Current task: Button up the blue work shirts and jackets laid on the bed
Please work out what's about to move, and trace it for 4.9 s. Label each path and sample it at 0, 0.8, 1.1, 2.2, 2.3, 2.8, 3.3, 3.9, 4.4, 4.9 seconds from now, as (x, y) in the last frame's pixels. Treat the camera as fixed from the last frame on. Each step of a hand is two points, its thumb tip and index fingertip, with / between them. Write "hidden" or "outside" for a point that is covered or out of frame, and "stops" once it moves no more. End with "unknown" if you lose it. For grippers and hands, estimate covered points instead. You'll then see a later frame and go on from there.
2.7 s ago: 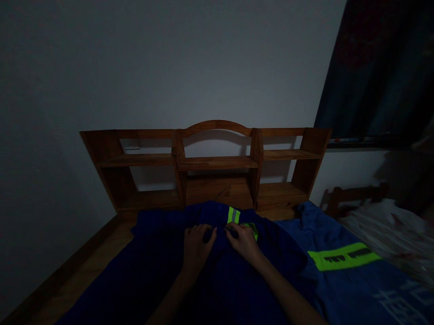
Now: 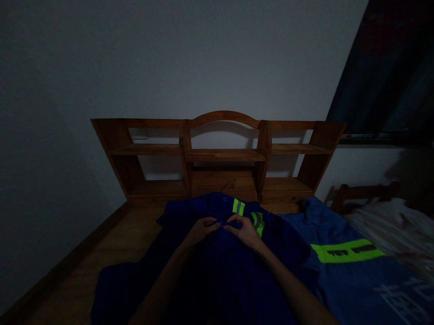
dark navy work jacket with reflective stripes: (218, 260) (218, 259) (219, 258) (219, 258) (220, 258) (227, 254) (225, 252) (224, 256) stops
left hand: (221, 224)/(220, 226) (221, 226)/(222, 221) (222, 226)/(221, 221) (221, 223)/(222, 222) (221, 223)/(223, 222) (218, 219)/(217, 214) (212, 222)/(206, 227) (222, 225)/(224, 224) (223, 228)/(224, 225) (224, 229)/(225, 229)
right hand: (227, 225)/(226, 223) (227, 225)/(225, 224) (228, 225)/(225, 224) (228, 225)/(226, 219) (227, 225)/(225, 219) (249, 209)/(247, 208) (247, 213)/(243, 207) (230, 227)/(224, 218) (229, 224)/(227, 225) (229, 224)/(229, 226)

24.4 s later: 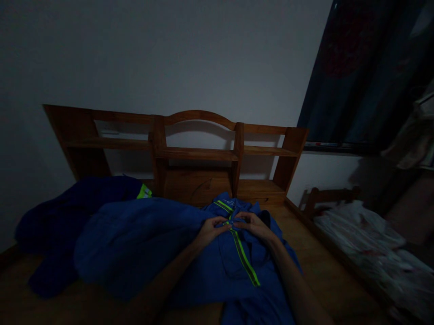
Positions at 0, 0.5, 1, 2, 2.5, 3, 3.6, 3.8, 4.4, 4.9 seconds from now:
left hand: (231, 226)/(231, 224) (231, 226)/(231, 224) (231, 226)/(231, 225) (228, 223)/(229, 220) (229, 225)/(228, 217) (221, 223)/(219, 224) stops
right hand: (236, 225)/(234, 220) (235, 225)/(233, 220) (235, 226)/(233, 220) (233, 222)/(236, 219) (250, 214)/(248, 209) (230, 224)/(226, 211) (229, 225)/(226, 221) (229, 224)/(227, 218) (227, 226)/(226, 222) (225, 225)/(225, 220)

